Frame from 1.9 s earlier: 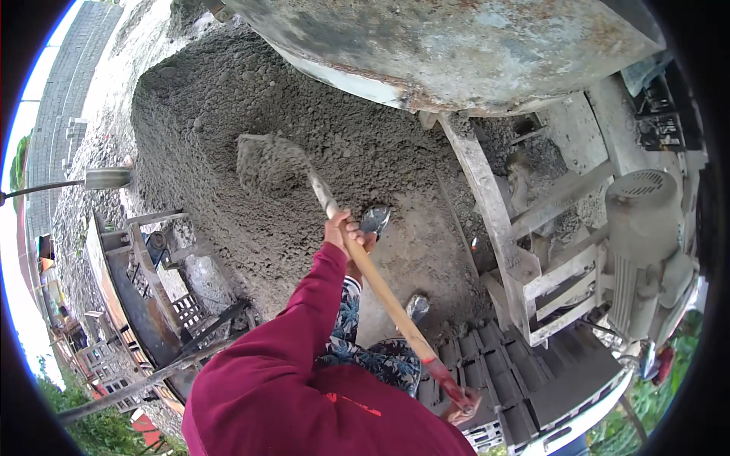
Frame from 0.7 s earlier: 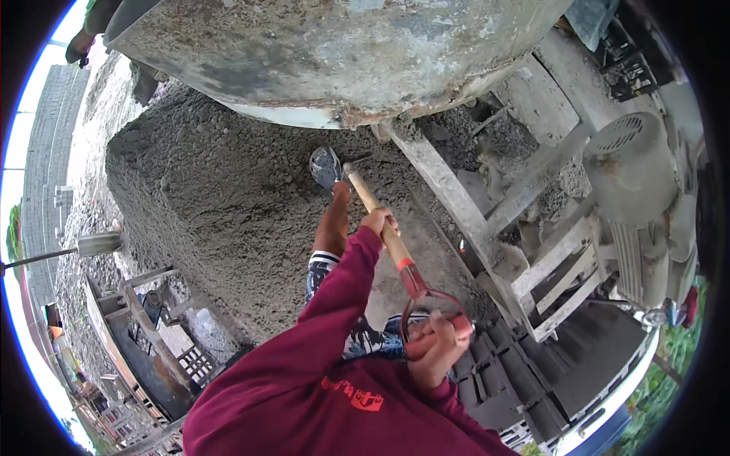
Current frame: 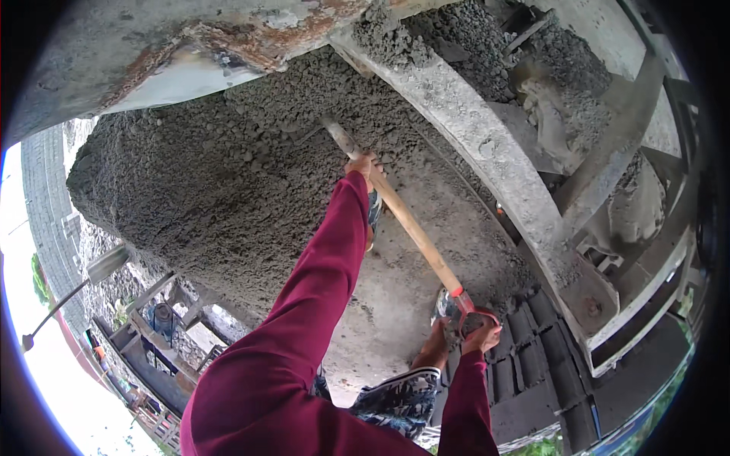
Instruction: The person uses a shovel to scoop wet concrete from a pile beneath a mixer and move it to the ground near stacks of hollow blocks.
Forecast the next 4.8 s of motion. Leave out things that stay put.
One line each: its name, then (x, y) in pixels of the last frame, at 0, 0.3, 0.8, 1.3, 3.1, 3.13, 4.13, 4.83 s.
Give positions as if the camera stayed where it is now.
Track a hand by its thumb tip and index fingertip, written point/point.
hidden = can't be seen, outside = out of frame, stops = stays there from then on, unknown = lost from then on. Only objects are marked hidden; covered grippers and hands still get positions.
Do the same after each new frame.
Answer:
wooden shovel with red D-grip: (386, 194) (376, 220) (296, 345) (169, 341) (346, 176) (344, 173) (309, 373) (432, 335)
left hand: (374, 151)/(373, 156) (375, 191)/(373, 191) (281, 318)/(279, 318) (143, 308)/(147, 318) (334, 144)/(337, 155) (330, 136)/(331, 146) (252, 302)/(259, 308) (436, 288)/(433, 289)
right hand: (490, 316)/(486, 317) (518, 353)/(515, 351) (526, 422)/(521, 422) (421, 366)/(412, 378) (462, 307)/(465, 300) (458, 304)/(460, 298) (484, 426)/(491, 424) (508, 442)/(507, 441)

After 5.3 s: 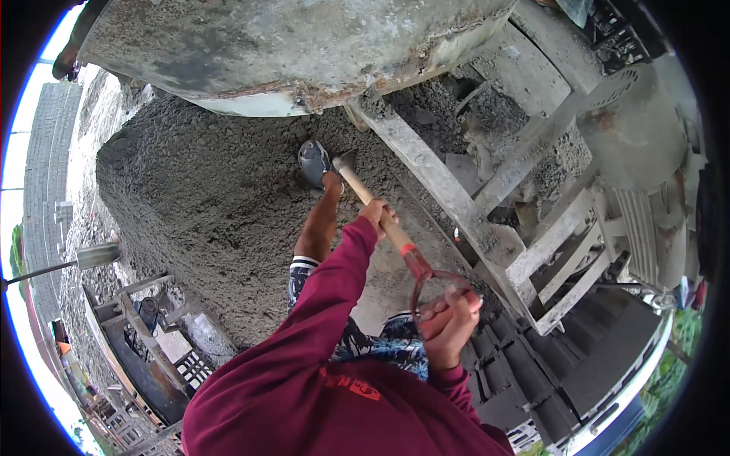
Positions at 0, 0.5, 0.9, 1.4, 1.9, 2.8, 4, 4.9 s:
wooden shovel with red D-grip: (381, 214) (379, 219) (372, 229) (298, 316) (307, 345) (388, 276) (401, 249) (405, 252)
left hand: (377, 204)/(377, 207) (373, 199)/(370, 209) (372, 211)/(370, 213) (278, 290)/(277, 296) (281, 308)/(280, 310) (391, 261)/(388, 263) (396, 225)/(395, 225) (396, 234)/(396, 235)
right hand: (443, 300)/(444, 308) (451, 316)/(450, 318) (477, 343)/(476, 343) (468, 370)/(462, 371) (461, 414)/(458, 411) (478, 403)/(479, 406) (497, 358)/(497, 359) (480, 374)/(478, 379)

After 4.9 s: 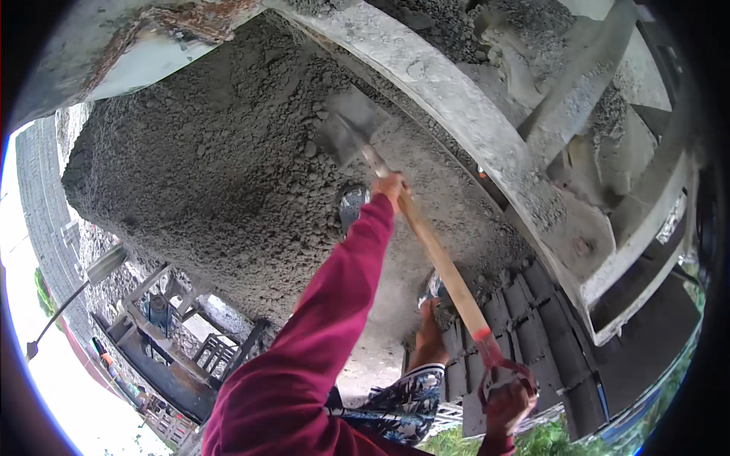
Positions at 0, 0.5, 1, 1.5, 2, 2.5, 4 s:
wooden shovel with red D-grip: (407, 205) (387, 176) (341, 320) (304, 144) (339, 141) (321, 245) (338, 224)
left hand: (394, 173)/(393, 174) (369, 142)/(367, 144) (312, 270)/(311, 270) (297, 106)/(294, 110) (325, 108)/(323, 111) (288, 191)/(286, 196) (317, 181)/(313, 185)
right hand: (517, 379)/(514, 384) (509, 301)/(510, 303) (485, 408)/(489, 404) (443, 338)/(440, 341) (446, 243)/(446, 245) (485, 343)/(486, 343) (491, 349)/(492, 349)

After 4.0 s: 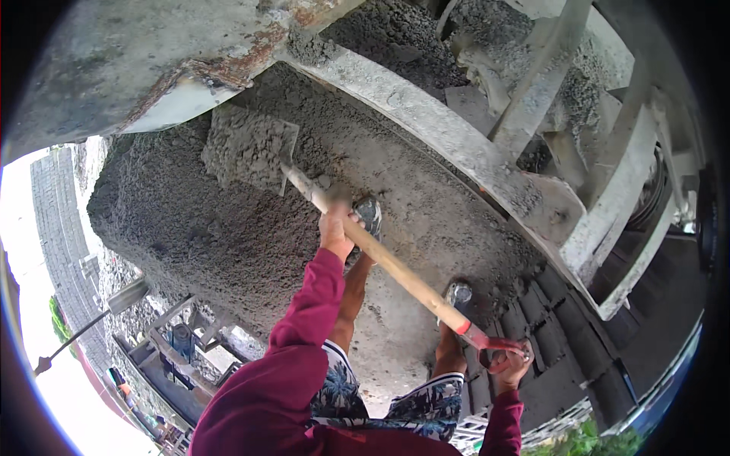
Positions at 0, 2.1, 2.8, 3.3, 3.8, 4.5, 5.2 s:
wooden shovel with red D-grip: (360, 238) (367, 201) (377, 213) (330, 314) (306, 329) (315, 324) (269, 184)
left hand: (342, 202)/(338, 206) (364, 176)/(364, 179) (366, 185)/(362, 186) (328, 297)/(334, 294) (336, 408)/(366, 399) (316, 444)/(330, 446) (271, 304)/(285, 307)
right hand: (508, 350)/(509, 351) (451, 362)/(446, 353) (513, 313)/(509, 314) (467, 428)/(474, 416) (414, 423)/(410, 419) (324, 320)/(332, 316) (282, 145)/(289, 141)

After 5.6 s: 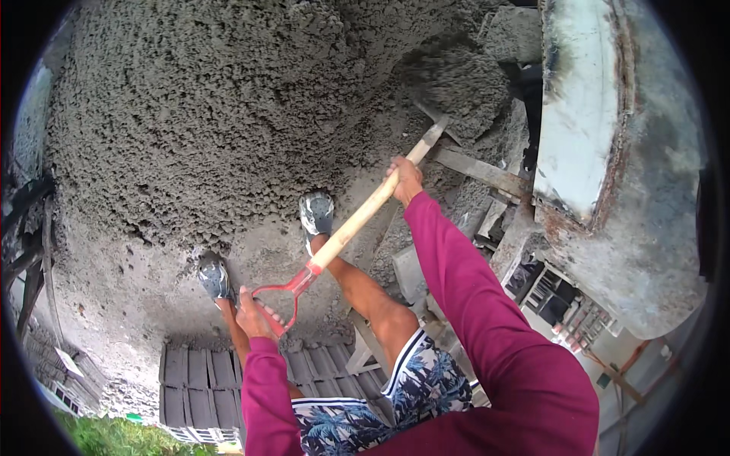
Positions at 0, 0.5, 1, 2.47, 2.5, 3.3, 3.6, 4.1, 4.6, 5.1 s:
wooden shovel with red D-grip: (387, 188) (357, 290) (292, 320) (310, 296) (308, 304) (395, 347) (441, 350) (435, 251) (387, 283) (285, 316)
left hand: (238, 289)/(256, 304) (218, 401)/(233, 415) outside (212, 428)/(228, 434) (215, 436)/(230, 443) outside outside (375, 318)/(374, 321) (248, 360)/(261, 369) (208, 446)/(222, 448)
right hand: (393, 158)/(396, 161) (318, 317)/(337, 305) (264, 325)/(268, 326) (287, 309)/(300, 303) (280, 331)/(295, 322) (401, 292)/(394, 296) (427, 314)/(422, 317) (442, 207)/(440, 215) (382, 259)/(383, 264) (248, 379)/(261, 364)

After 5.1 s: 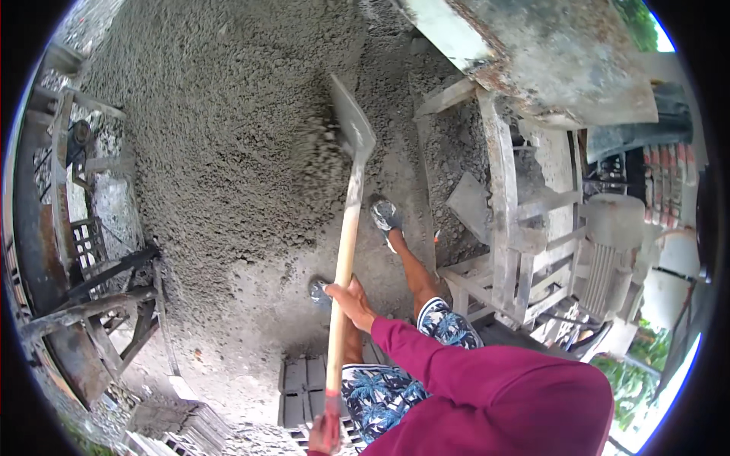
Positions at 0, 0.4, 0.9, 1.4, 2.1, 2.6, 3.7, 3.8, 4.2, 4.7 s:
wooden shovel with red D-grip: (348, 245) (413, 234) (450, 269) (473, 286) (478, 249) (474, 206) (435, 182) (438, 183) (429, 244) (392, 319)
left hand: (313, 415)/(328, 416) (383, 340)/(391, 353) (424, 230)/(422, 236) (452, 264)/(443, 265) (462, 224)/(455, 226) (452, 163)/(448, 169) (438, 162)/(435, 162) (435, 168)/(433, 168) (426, 242)/(421, 244) (390, 285)/(383, 287)
right hand: (326, 293)/(338, 285) (454, 363)/(429, 351) (468, 417)/(474, 409) (504, 395)/(488, 386) (505, 353)/(500, 350) (500, 305)/(492, 311) (415, 285)/(409, 280) (414, 292)/(410, 288) (414, 370)/(407, 374) (410, 439)/(406, 437)

